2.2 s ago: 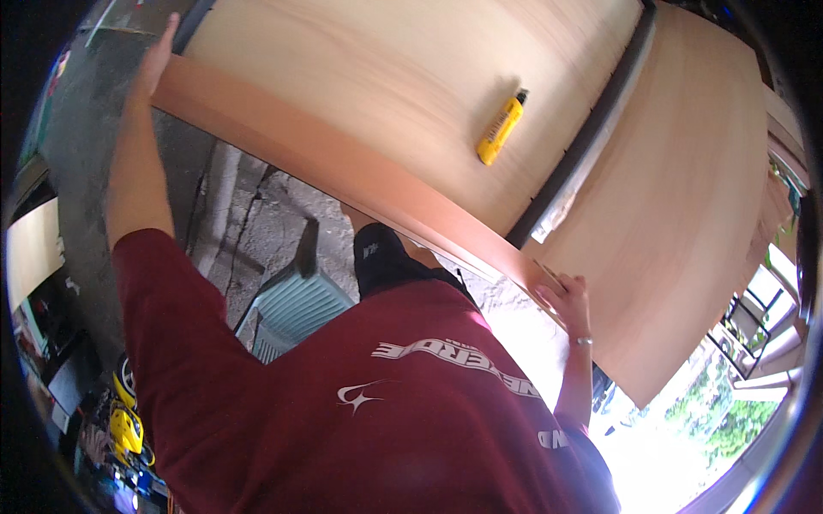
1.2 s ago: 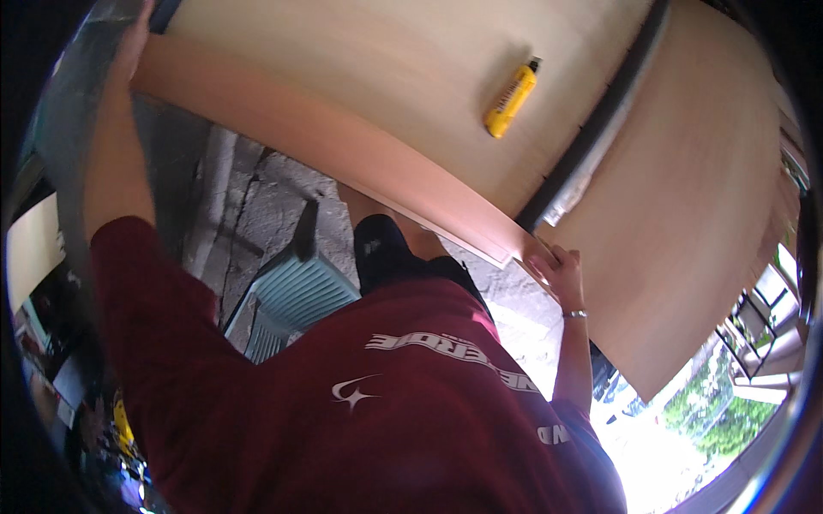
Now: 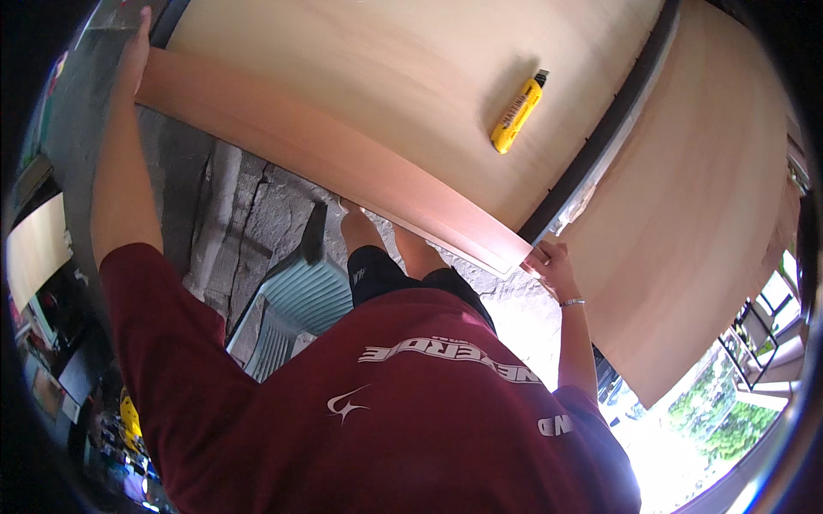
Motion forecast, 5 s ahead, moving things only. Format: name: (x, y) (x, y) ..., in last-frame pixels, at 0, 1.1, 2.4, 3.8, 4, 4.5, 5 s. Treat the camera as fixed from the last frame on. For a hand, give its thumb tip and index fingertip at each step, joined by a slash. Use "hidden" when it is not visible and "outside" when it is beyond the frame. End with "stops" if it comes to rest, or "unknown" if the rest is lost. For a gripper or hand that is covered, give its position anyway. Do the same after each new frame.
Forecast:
long strip of brown tape: (350, 150) (342, 142) (371, 144) stops
left hand: (140, 17)/(144, 30) (150, 16)/(165, 32) (211, 82)/(232, 59) (497, 241)/(494, 229) (498, 244)/(493, 228) (351, 143)/(350, 133) (176, 92)/(191, 63)
right hand: (522, 261)/(535, 253) (432, 333)/(426, 338) (261, 149)/(266, 155) (326, 282)/(318, 281) (326, 283)/(318, 282) (329, 266)/(323, 266) (317, 234)/(312, 238)

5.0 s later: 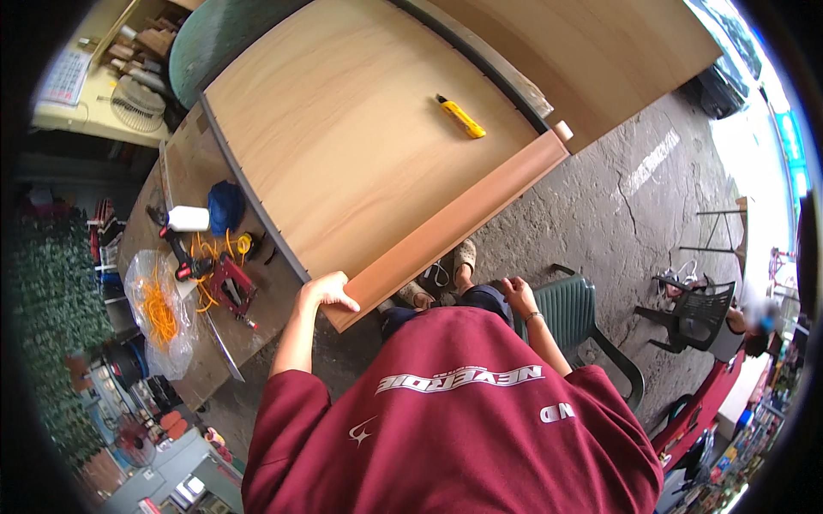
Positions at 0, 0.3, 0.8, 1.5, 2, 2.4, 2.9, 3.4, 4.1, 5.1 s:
yellow utility knife: (462, 117) (462, 117) (462, 117) (462, 117) (442, 113) (602, 136) (560, 154) (556, 147) (563, 164) (563, 137)
left hand: (355, 310)/(343, 296) (348, 314)/(342, 295) (338, 305)/(307, 255) (328, 296)/(330, 298) (453, 215)/(445, 220) (559, 149)/(539, 109) (521, 109)/(508, 83) stops
right hand: (502, 278)/(504, 285) (489, 289)/(492, 293) (496, 293)/(505, 297) (529, 181)/(530, 184) (448, 120)/(450, 115) (599, 129)/(596, 124) (559, 153)/(561, 150) (557, 148)/(560, 148) (564, 162)/(565, 160) (566, 143)/(561, 126)

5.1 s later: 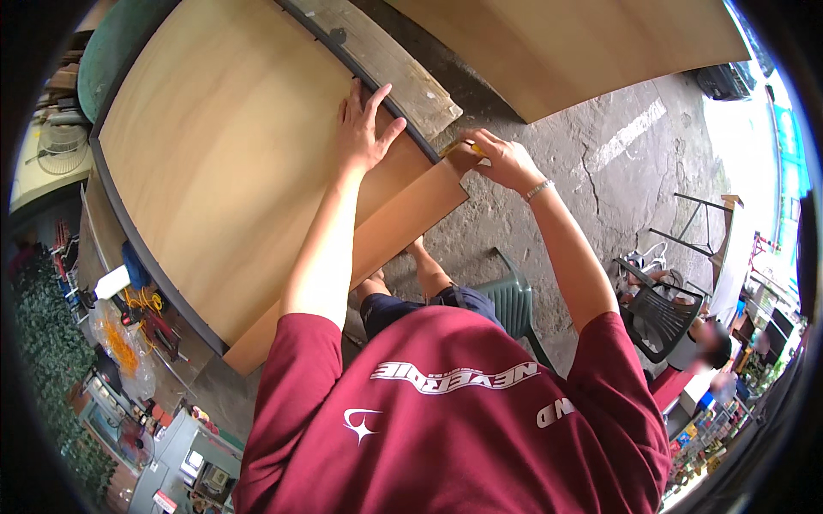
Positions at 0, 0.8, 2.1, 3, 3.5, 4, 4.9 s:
yellow utility knife: (478, 150) (385, 165) (374, 143) (360, 131) (360, 131) (360, 131) (345, 123)
roll of brown tape: (464, 153) (327, 202) (240, 242) stops
long strip of brown tape: (366, 247) (366, 247) (366, 247) (334, 265) (332, 269) stops
left hand: (407, 123)/(388, 84) (278, 228)/(306, 198) (333, 225)/(323, 228) (235, 351)/(233, 352) (234, 351)/(235, 352) (248, 362)/(247, 362) (305, 310)/(299, 305)
right hand: (477, 164)/(472, 139) (352, 190)/(373, 185) (386, 158)/(392, 131) (460, 146)/(470, 149) (460, 142)/(473, 147) (473, 167)/(486, 169) (344, 145)/(355, 120)

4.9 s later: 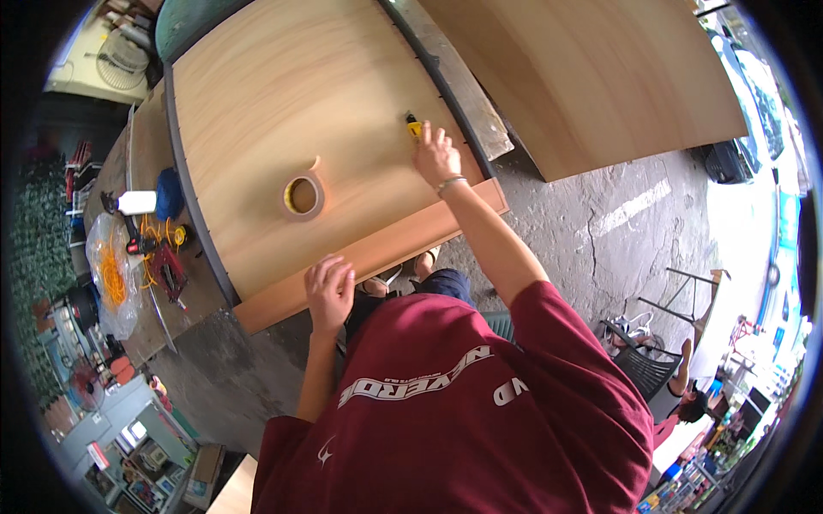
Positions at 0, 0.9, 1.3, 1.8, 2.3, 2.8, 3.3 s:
yellow utility knife: (417, 132) (502, 201) (500, 199) (531, 219) (462, 179) (325, 289) (265, 324)
left hand: (346, 274)/(342, 268) (476, 191)/(468, 194) (475, 188)/(469, 191) (480, 205)/(470, 173) (320, 334)/(313, 309) (261, 319)/(228, 294) (239, 287)/(225, 266)
right hand: (411, 149)/(425, 132) (512, 217)/(511, 200) (511, 219)/(510, 197) (532, 237)/(536, 214) (461, 199)/(462, 180) (325, 312)/(323, 291) (268, 341)/(267, 321)

